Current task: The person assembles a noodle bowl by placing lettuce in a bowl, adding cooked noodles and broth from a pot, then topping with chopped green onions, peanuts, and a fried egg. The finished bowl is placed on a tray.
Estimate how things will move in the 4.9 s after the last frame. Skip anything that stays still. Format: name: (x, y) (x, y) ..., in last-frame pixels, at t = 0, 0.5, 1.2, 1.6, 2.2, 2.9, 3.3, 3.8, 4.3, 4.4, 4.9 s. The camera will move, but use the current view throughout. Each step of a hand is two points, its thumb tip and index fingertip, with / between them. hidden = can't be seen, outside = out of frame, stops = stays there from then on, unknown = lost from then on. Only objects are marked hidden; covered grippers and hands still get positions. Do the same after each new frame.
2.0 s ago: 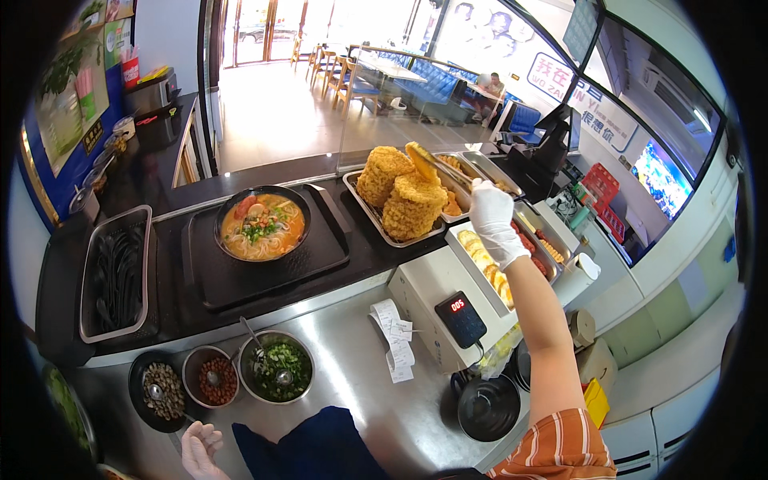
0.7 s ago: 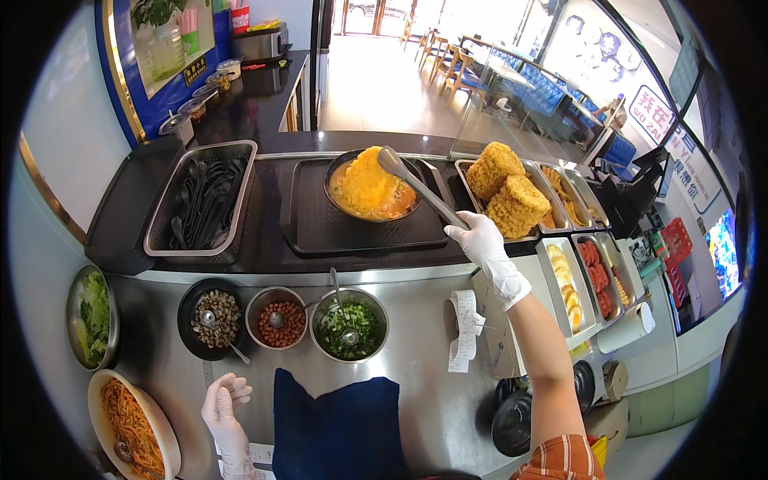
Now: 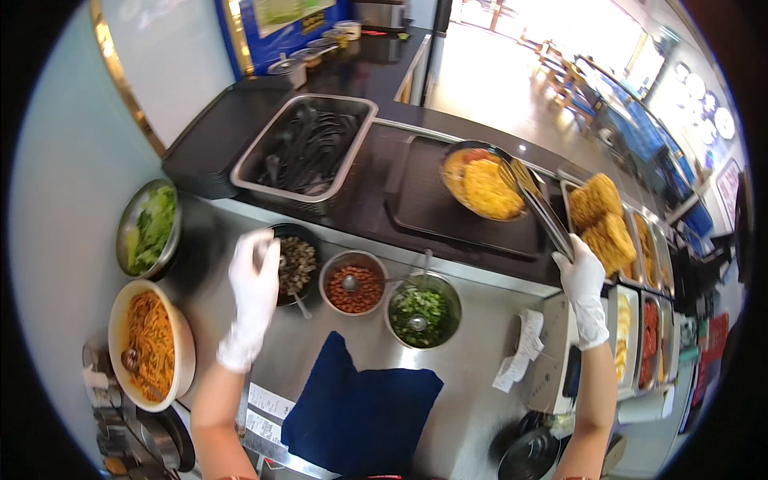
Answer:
metal serving tongs: (542, 210) (543, 212) (595, 237) (604, 251) (619, 274) (637, 310) (651, 371) (621, 349) hidden hidden hidden
left hand: (273, 246)/(271, 237) (322, 168)/(321, 166) (320, 143)/(318, 147) (318, 135)/(320, 141) (457, 219)/(464, 229) (448, 201)/(449, 233) (386, 282)/(392, 272) (326, 402)/(336, 392) (273, 451)/(271, 447) (261, 447)/(256, 444) (258, 427)/(242, 422)
right hand: (556, 257)/(572, 236) (562, 263)/(577, 236) (594, 272)/(606, 252) (586, 284)/(593, 266) (615, 335)/(612, 325) (623, 363)/(624, 349) (630, 404)/(645, 397) (604, 382)/(621, 377) (428, 437)/(428, 421) (371, 434)/(366, 420) (292, 394)/(291, 384)

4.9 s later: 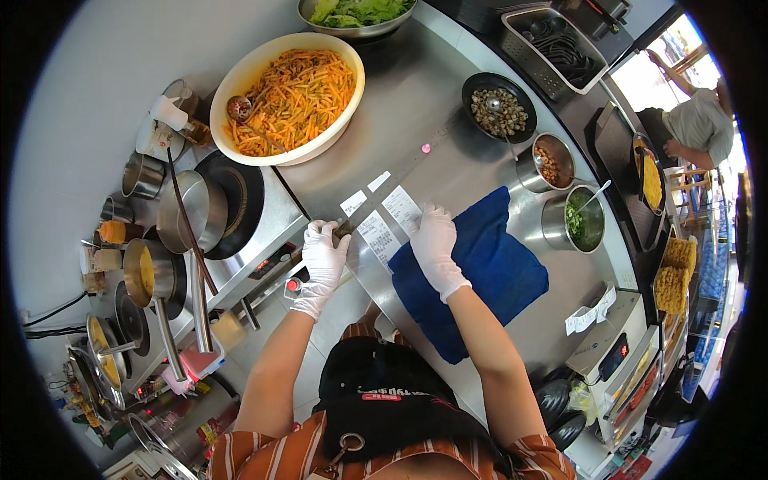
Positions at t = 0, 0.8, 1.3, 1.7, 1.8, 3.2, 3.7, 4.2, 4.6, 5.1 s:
dark blue cloth: (474, 274) (474, 274) (474, 274) (474, 274) (474, 274) (474, 274) (474, 274) (442, 263) (432, 295) (478, 298)
short paper order ticket: (401, 208) (403, 210) (401, 209) (409, 210) (420, 209) (578, 303) (591, 319) stops
left hand: (348, 239)/(334, 226) (346, 237)/(336, 228) (344, 234)/(332, 221) (355, 221)/(353, 223) (368, 205)/(390, 222) (585, 291)/(588, 284) (474, 310)/(491, 299) (430, 321)/(442, 310) (412, 327)/(423, 317) (453, 303)/(465, 291)
right hand: (414, 222)/(423, 212) (418, 226)/(430, 211) (423, 220)/(425, 219) (420, 210)/(420, 210) (433, 214)/(432, 212) (576, 317)/(584, 314) (510, 302)/(539, 299) (452, 216)/(480, 187) (428, 298)/(425, 265) (474, 294)/(483, 264)

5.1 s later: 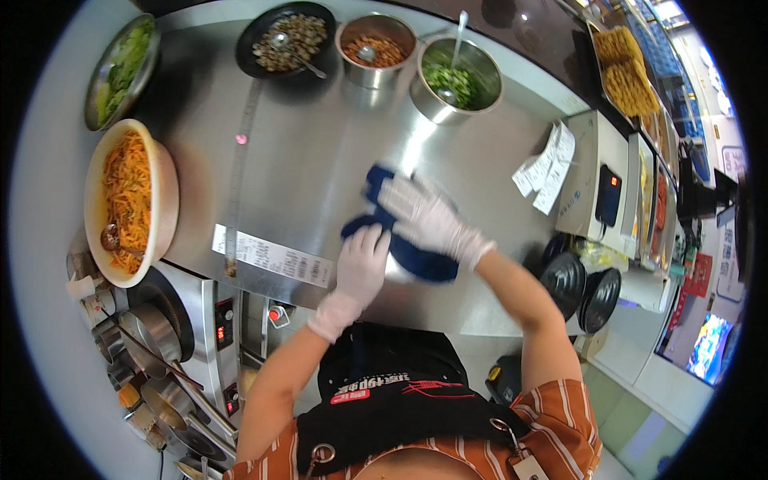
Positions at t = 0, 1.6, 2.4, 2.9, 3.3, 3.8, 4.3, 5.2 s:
dark blue cloth: (404, 234) (436, 261) (410, 245) (389, 235) (389, 229) (399, 236) stops
left hand: (386, 253)/(387, 235) (374, 298)/(372, 295) (349, 291)/(335, 288) (394, 282)/(387, 267) (433, 294)/(431, 292) (364, 314)/(369, 308) (450, 291)/(452, 289) (502, 315)/(501, 311)
right hand: (401, 230)/(387, 197) (458, 191)/(444, 179) (395, 132)/(391, 126) (403, 147)/(396, 117) (457, 174)/(453, 159) (473, 254)/(475, 244) (497, 335)/(495, 327) (580, 311)/(579, 306)

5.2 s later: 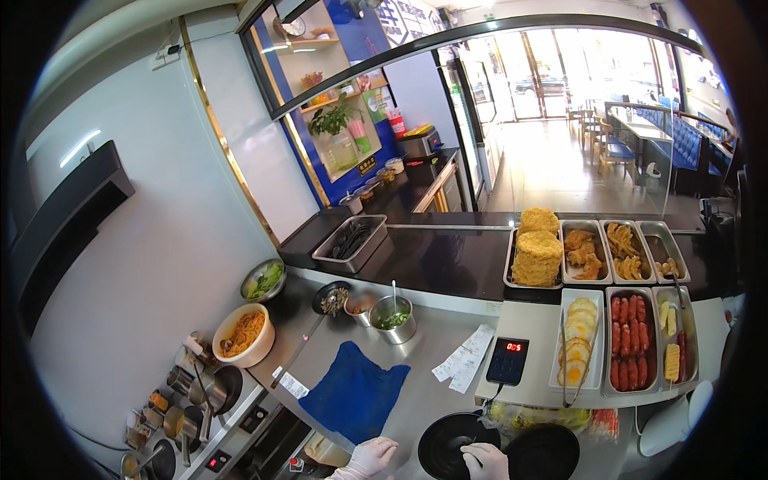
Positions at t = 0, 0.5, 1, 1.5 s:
left hand: (394, 448)/(396, 447) (358, 465)/(359, 461) outside/(284, 479) outside
right hand: (468, 456)/(465, 450) (425, 467)/(422, 461) outside (263, 461)/(263, 457)

